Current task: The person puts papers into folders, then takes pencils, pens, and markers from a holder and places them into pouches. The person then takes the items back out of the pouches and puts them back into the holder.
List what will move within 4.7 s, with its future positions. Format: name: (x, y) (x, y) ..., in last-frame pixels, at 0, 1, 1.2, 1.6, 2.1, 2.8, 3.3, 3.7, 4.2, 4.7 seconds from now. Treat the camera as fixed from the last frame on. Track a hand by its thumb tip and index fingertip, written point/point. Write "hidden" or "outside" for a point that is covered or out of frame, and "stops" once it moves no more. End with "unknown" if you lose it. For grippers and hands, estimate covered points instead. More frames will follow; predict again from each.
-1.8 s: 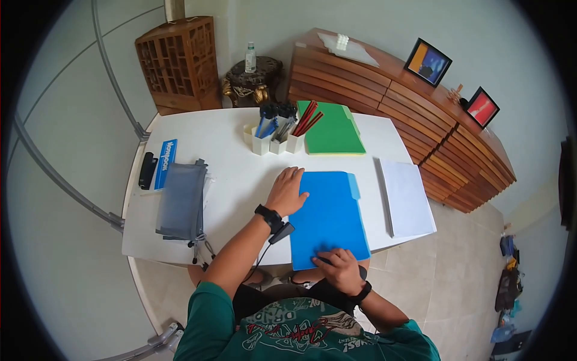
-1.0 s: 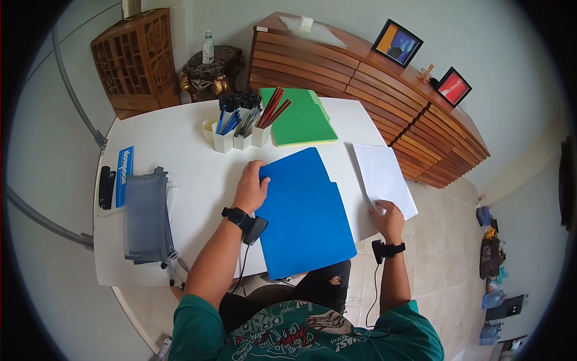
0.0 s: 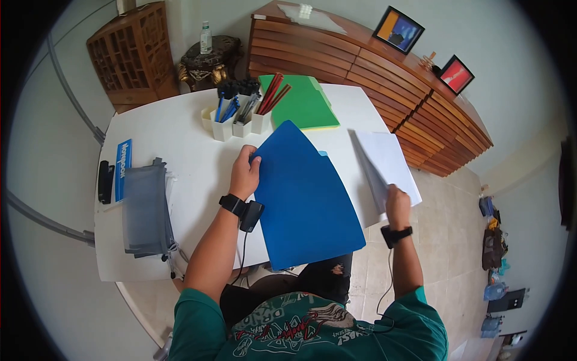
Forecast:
blue file folder: (305, 200) (266, 212) (286, 201) (304, 206) (299, 206) stops
green file folder: (302, 103) (302, 103) (302, 103) (302, 103) (302, 103) (309, 116) (305, 207) stops
white paper sheet: (388, 167) (298, 205) (328, 201) hidden hidden hidden hidden hidden hidden hidden
left hand: (258, 159)/(256, 151) (245, 153)/(245, 153) (257, 159)/(255, 145) (275, 178)/(274, 162) (275, 176)/(272, 159) (272, 174)/(270, 158) (276, 173)/(273, 151) (274, 175)/(273, 154) (265, 163)/(265, 143) (261, 162)/(262, 154)
right hand: (392, 193)/(391, 192) (333, 233)/(343, 214) (332, 232)/(341, 214) (340, 234)/(340, 217) (312, 142)/(309, 121) (336, 146)/(332, 145) (314, 271)/(303, 263) (328, 205)/(330, 183) (325, 167)/(319, 162) (380, 206)/(392, 183)

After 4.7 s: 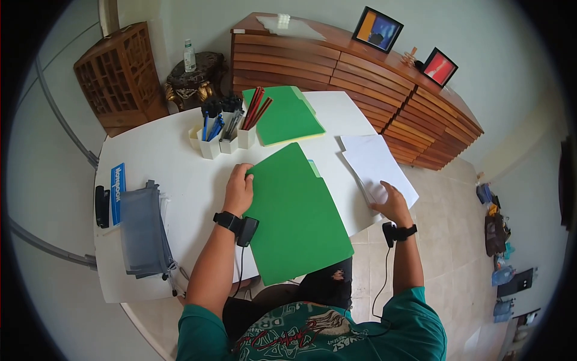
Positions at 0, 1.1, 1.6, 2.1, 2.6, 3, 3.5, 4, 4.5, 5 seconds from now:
green file folder: (296, 215) (295, 216) (295, 215) (296, 216) (296, 217) (292, 215) (287, 213) (254, 229) (265, 221) (278, 220)
white paper sheet: (380, 171) (379, 170) (380, 171) (380, 171) (380, 170) (380, 170) (379, 157) (306, 216) (300, 216) (317, 209)
right hand: (372, 208)/(382, 184) (376, 204)/(377, 202) (373, 207)/(376, 205) (373, 208)/(376, 205) (372, 207)/(376, 207) (374, 204)/(376, 207) (403, 188)/(400, 187) (355, 235)/(350, 232) (325, 254)/(332, 232) (337, 230)/(335, 205)

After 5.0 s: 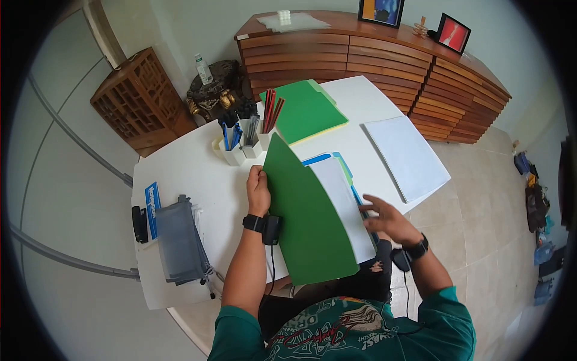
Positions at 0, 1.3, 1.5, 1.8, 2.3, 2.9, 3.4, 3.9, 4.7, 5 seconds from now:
green file folder: (311, 217) (322, 220) (321, 215) (322, 212) (321, 211) (321, 211) hidden hidden hidden hidden
green file folder: (307, 111) (307, 111) (307, 111) (307, 111) (307, 111) (324, 121) (326, 211) stops
white paper sheet: (407, 157) (407, 157) (407, 157) (407, 157) (407, 157) (407, 157) (407, 157) (407, 157) (403, 151) (401, 138)
left hand: (262, 171)/(267, 172) (276, 182)/(277, 172) (279, 182)/(278, 169) (289, 185)/(286, 171) unknown
right hand: (366, 223)/(364, 197) (361, 269)/(355, 233) (361, 260)/(356, 226) (366, 257)/(353, 221) (314, 145)/(303, 123) (350, 141)/(341, 137) (346, 267)/(328, 262) (356, 237)/(350, 226) (405, 177)/(404, 174) (432, 164)/(429, 164)

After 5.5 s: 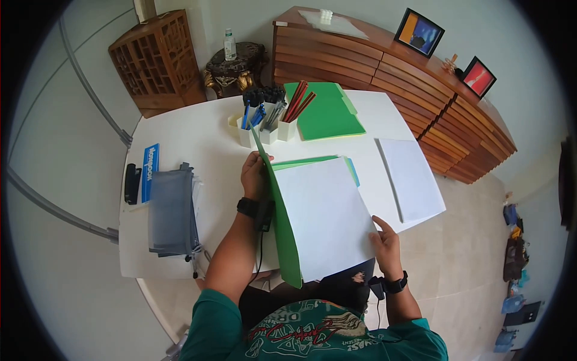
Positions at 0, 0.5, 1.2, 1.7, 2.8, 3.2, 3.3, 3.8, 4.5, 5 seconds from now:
green file folder: (287, 221) (294, 218) (320, 214) (318, 214) (318, 214) (318, 214) hidden hidden hidden hidden
green file folder: (327, 112) (327, 112) (327, 112) (327, 112) (333, 110) (336, 208) (328, 213) (324, 216) (310, 211) (309, 210)
left hand: (263, 156)/(266, 157) (269, 157)/(271, 156) (289, 174)/(288, 164) (300, 181)/(295, 165) (300, 181)/(298, 169) (290, 166)/(284, 151) (294, 171)/(287, 153) (297, 178)/(292, 161) (267, 160)/(272, 156) (263, 160)/(266, 156)
right hand: (372, 235)/(373, 218) (358, 242)/(361, 223) (351, 266)/(353, 232) (361, 221)/(359, 191) (367, 133)/(360, 126) (354, 257)/(344, 249) (343, 268)/(330, 259) (352, 228)/(358, 204) (403, 204)/(408, 200) (413, 203)/(412, 204)

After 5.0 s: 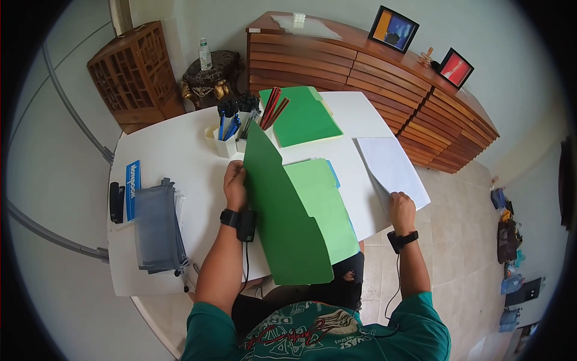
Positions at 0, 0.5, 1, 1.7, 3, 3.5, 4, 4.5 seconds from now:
green file folder: (292, 215) (277, 222) (268, 225) (301, 218) (297, 218) (297, 218) hidden hidden
green file folder: (303, 116) (303, 116) (303, 116) (303, 116) (299, 109) (314, 209) (306, 216) (311, 212)
white paper sheet: (393, 171) (344, 198) (299, 216) hidden hidden hidden hidden hidden
left hand: (242, 169)/(244, 165) (241, 170)/(243, 171) (241, 170)/(243, 170) (263, 178)/(265, 169) (270, 178)/(270, 169) (270, 175)/(265, 162) (275, 184)/(271, 167) (259, 175)/(263, 167)
right hand: (395, 198)/(395, 200) (390, 214)/(386, 216) (346, 238)/(347, 221) (335, 267)/(333, 233) (322, 129)/(317, 125) (330, 264)/(316, 259) (323, 275)/(313, 265) (385, 204)/(390, 195)

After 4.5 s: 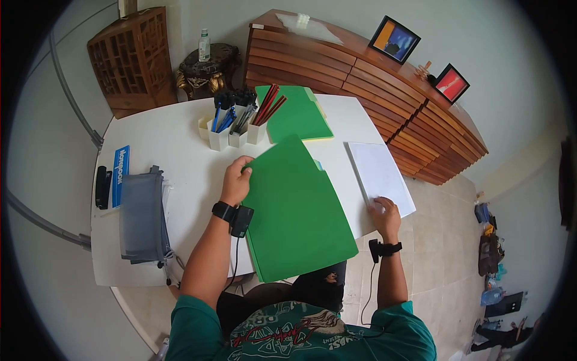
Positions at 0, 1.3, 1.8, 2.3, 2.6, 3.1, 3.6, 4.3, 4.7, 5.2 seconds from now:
green file folder: (298, 212) (291, 208) (291, 207) (291, 206) (291, 206) (290, 207) (291, 207) (291, 207) (285, 211) (247, 226)
white paper sheet: (381, 178) (381, 179) (381, 178) (381, 178) (381, 178) (382, 177) (376, 176) (377, 176) (384, 161) (299, 223)
right hand: (372, 209)/(378, 201) (371, 205)/(376, 204) (372, 202)/(377, 200) (370, 199)/(379, 199) (369, 198)/(378, 198) (373, 197)/(379, 193) (373, 202)/(374, 182) (370, 195)/(373, 195) (397, 189)/(396, 182) (337, 234)/(349, 206)

